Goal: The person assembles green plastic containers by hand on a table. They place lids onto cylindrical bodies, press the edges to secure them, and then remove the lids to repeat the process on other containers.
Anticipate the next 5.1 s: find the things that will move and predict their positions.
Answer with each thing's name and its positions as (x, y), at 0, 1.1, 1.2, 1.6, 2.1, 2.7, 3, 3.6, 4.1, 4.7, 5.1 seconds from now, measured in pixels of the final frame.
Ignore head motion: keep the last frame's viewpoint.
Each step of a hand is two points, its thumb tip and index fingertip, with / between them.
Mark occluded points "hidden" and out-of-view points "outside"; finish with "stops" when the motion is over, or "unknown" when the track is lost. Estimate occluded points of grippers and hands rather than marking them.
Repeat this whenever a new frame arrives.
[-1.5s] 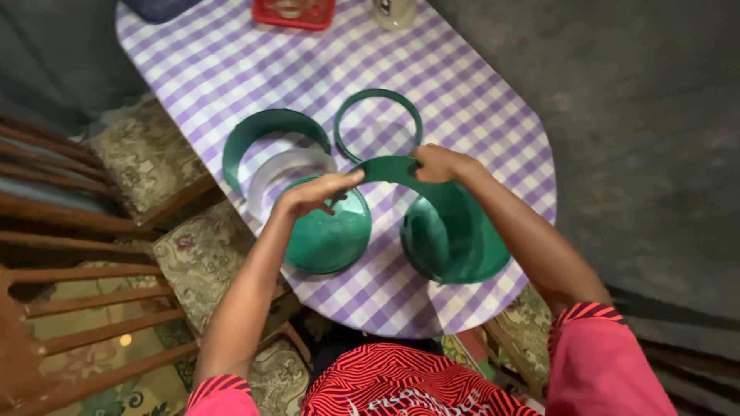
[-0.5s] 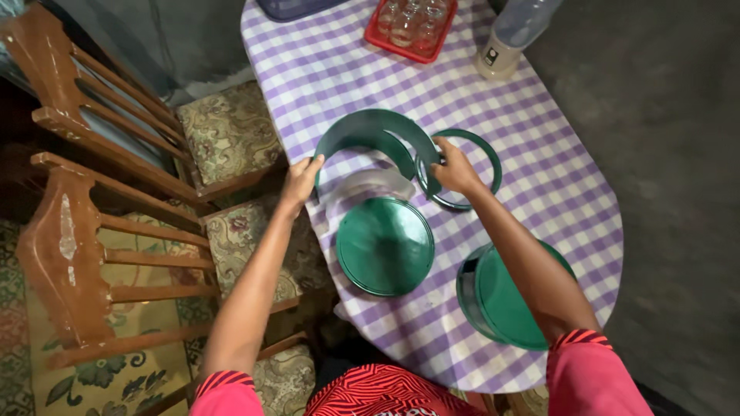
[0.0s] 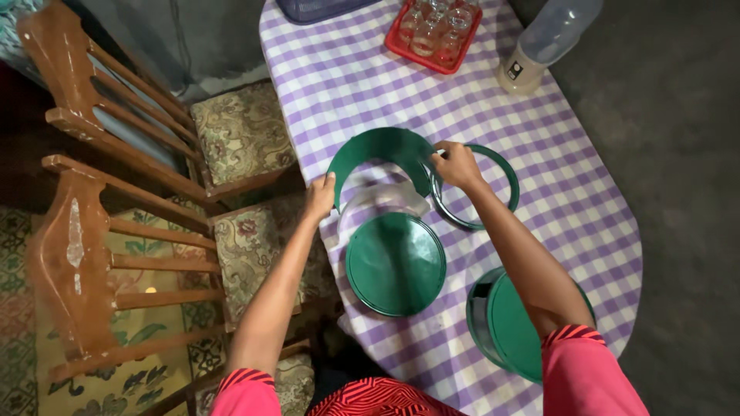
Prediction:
left hand: (332, 172)/(334, 184) (334, 188)/(323, 176) (336, 192)/(324, 177) (339, 199)/(316, 173) (335, 188)/(320, 171) (333, 186)/(321, 171) (336, 195)/(318, 170) (336, 195)/(322, 182) (336, 197)/(326, 183) (337, 221)/(322, 206) (351, 232)/(345, 217)
right hand: (434, 156)/(435, 149) (421, 164)/(424, 159) (420, 167)/(425, 162) (425, 180)/(427, 164) (419, 174)/(424, 168) (425, 181)/(424, 173) (424, 179)/(426, 164) (425, 179)/(427, 160) (425, 174)/(433, 158) (449, 215)/(452, 202) (428, 217)/(434, 200)

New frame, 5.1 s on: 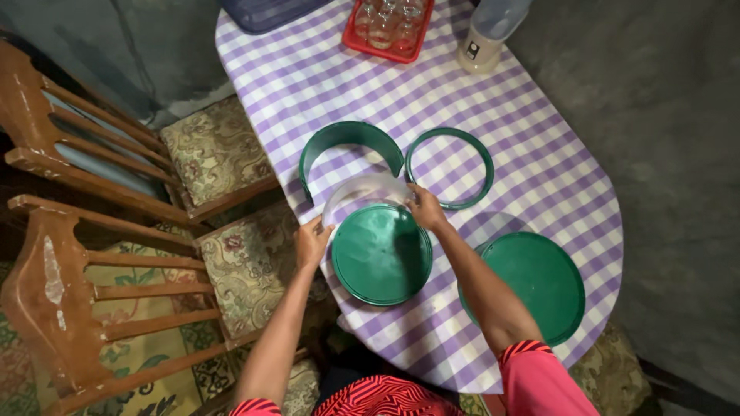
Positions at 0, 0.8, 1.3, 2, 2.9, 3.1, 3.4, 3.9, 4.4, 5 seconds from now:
green round lid: (530, 288) (530, 288) (538, 282) (587, 299) (587, 299) (587, 299) (598, 300) (594, 300) (597, 296) (584, 282)
green cylindrical container body: (520, 291) (520, 291) (511, 285) (522, 294) (533, 290) (535, 291) (537, 289) (536, 291) (535, 286) (529, 278)
left hand: (332, 227)/(324, 214) (346, 262)/(335, 250) (469, 286)/(466, 273) (485, 290)/(485, 286) (506, 300)/(513, 296) (510, 303)/(517, 297) (516, 308)/(526, 299) (511, 302)/(513, 300) (518, 292)/(518, 289) (502, 274)/(507, 271)
right hand: (406, 200)/(409, 183) (421, 240)/(420, 227) (525, 308)/(537, 292) (534, 351)/(545, 338) (523, 310)/(530, 303) (524, 311)/(530, 303) (532, 317)/(539, 304) (520, 311)/(530, 302) (525, 322)/(538, 295) (533, 325)/(544, 304)

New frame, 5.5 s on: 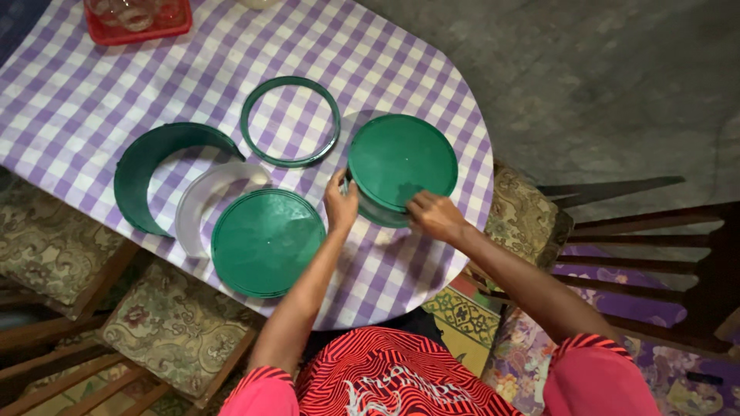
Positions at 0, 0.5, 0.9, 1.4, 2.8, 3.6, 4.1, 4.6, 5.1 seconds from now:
green round lid: (402, 164) (395, 162) (390, 162) (392, 162) (393, 162) (388, 158) (394, 150) (388, 147) (387, 148)
green cylindrical container body: (401, 172) (393, 168) (388, 169) (390, 169) (388, 169) (386, 166) (392, 161) (386, 158) (385, 160)
left hand: (354, 181)/(346, 169) (377, 212)/(377, 214) (371, 212)/(371, 212) (372, 212)/(367, 214) (376, 206)/(371, 214) (374, 202)/(369, 210) (381, 198)/(377, 204) (342, 155)/(334, 172) (341, 156)/(331, 159)
right hand: (412, 220)/(411, 205) (383, 221)/(388, 212) (399, 221)/(395, 208) (405, 214)/(397, 205) (410, 203)/(423, 208) (428, 177)/(434, 186) (431, 142)/(443, 149) (427, 147)/(437, 151) (427, 152)/(431, 136)

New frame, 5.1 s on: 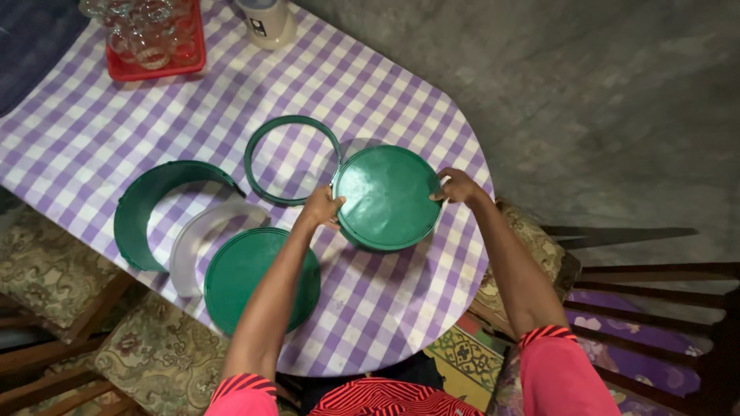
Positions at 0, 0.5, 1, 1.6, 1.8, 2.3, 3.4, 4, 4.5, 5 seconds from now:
green round lid: (387, 196) (389, 189) (383, 187) (385, 184) (386, 183) (382, 187) (384, 182) (385, 172) (382, 210) (368, 216)
green cylindrical container body: (387, 203) (389, 197) (382, 193) (384, 189) (385, 188) (381, 191) stops
left hand: (344, 199)/(334, 201) (349, 198)/(341, 202) (343, 197)/(331, 175) (345, 161)/(343, 148) (347, 158)/(349, 143) (350, 151)/(353, 140) (350, 161)/(347, 146) (353, 157)/(348, 136) (341, 220)/(329, 198) (337, 244)/(332, 223)
right hand: (430, 198)/(436, 180) (417, 171)/(424, 145) (385, 156)/(391, 134) (388, 152)/(386, 131) (388, 152)/(376, 130) (384, 155)/(365, 138) (376, 151)/(392, 126) (386, 150)/(414, 121) (407, 235)/(412, 221) (408, 263)/(401, 234)

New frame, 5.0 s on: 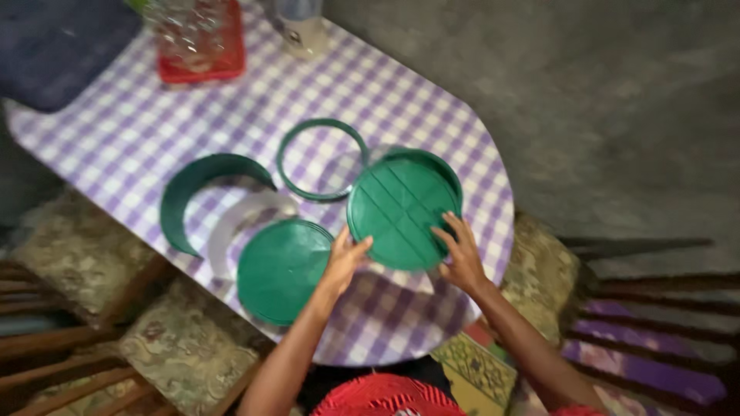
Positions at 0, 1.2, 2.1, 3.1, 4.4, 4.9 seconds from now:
green round lid: (401, 215) (291, 272) (281, 271) stops
green cylindrical container body: (410, 191) (410, 191) (410, 191) (410, 205) (406, 213) (404, 211)
translucent curved sliding door: hidden hidden hidden (383, 234) (426, 265) (425, 266)
left hand: (369, 241)/(364, 222) (260, 307)/(250, 298) (250, 299)/(233, 290) (366, 234)/(353, 214) (423, 261)/(418, 262) (427, 260)/(424, 251)
right hand: (437, 262)/(432, 233) (335, 256)/(339, 239) (339, 257)/(338, 243) (405, 237)/(405, 228) (397, 230)/(402, 223) (390, 229)/(395, 221)

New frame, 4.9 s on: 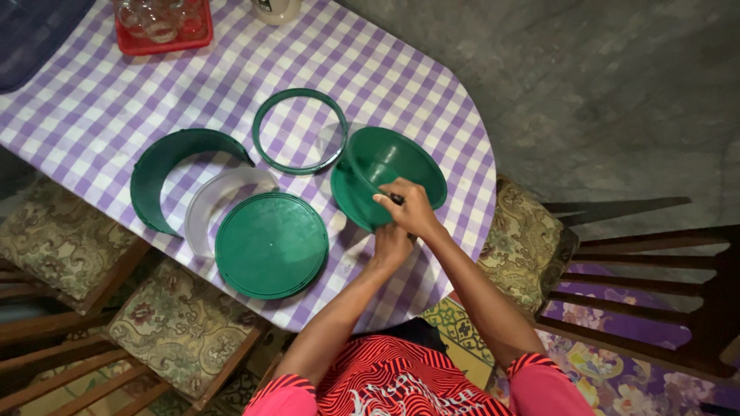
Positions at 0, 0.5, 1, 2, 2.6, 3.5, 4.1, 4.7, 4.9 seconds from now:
green cylindrical container body: (390, 179) (392, 184) (396, 190) (407, 192) (415, 192) (425, 197) (403, 190) (393, 188) (396, 190)
translucent curved sliding door: (413, 235) (404, 235) (384, 224) (386, 227) (395, 226) (400, 233) (384, 230) stops
left hand: (415, 228)/(411, 220) (390, 231)/(391, 226) (357, 207)/(357, 200) (363, 204)/(362, 200) (369, 201)/(368, 197) (374, 204)/(372, 202) (352, 204)/(349, 199) stops
right hand: (377, 198)/(381, 188) (389, 207)/(390, 193) (399, 222)/(396, 210) (384, 211)/(388, 199) (399, 213)/(401, 204) (395, 215)/(398, 211) (379, 211)/(381, 207) (360, 199)/(371, 195) (371, 195)/(378, 203)

